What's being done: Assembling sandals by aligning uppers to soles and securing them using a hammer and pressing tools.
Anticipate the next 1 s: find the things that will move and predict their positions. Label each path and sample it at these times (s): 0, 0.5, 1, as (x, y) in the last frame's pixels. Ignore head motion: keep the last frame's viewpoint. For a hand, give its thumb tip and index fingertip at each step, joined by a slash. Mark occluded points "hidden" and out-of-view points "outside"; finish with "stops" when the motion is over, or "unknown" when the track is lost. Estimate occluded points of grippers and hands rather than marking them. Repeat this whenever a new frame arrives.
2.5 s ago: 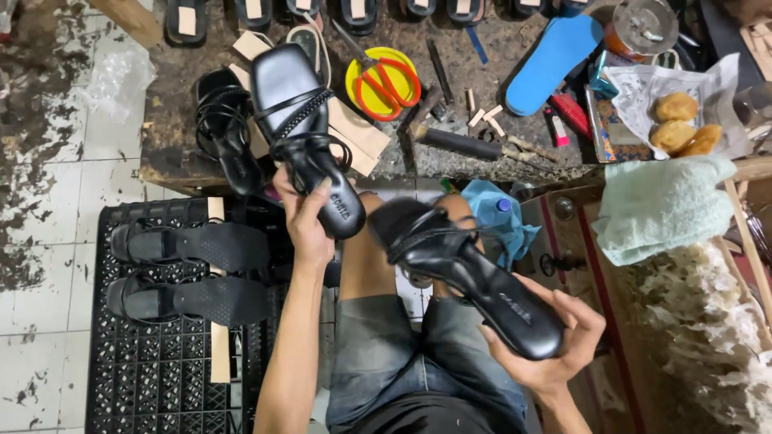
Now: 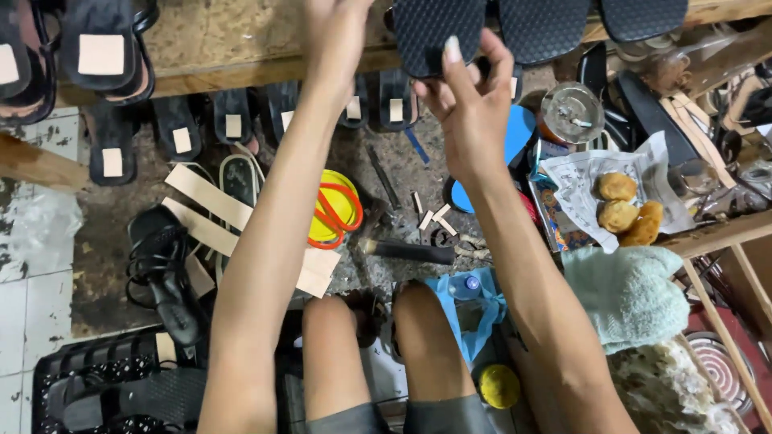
black sandal with beige heel patch: (17, 60) (17, 60) (47, 77)
black sandal with beige heel patch: (106, 48) (106, 48) (132, 67)
right hand: (454, 52)/(479, 36) (196, 102)/(204, 98) (88, 88)/(151, 62)

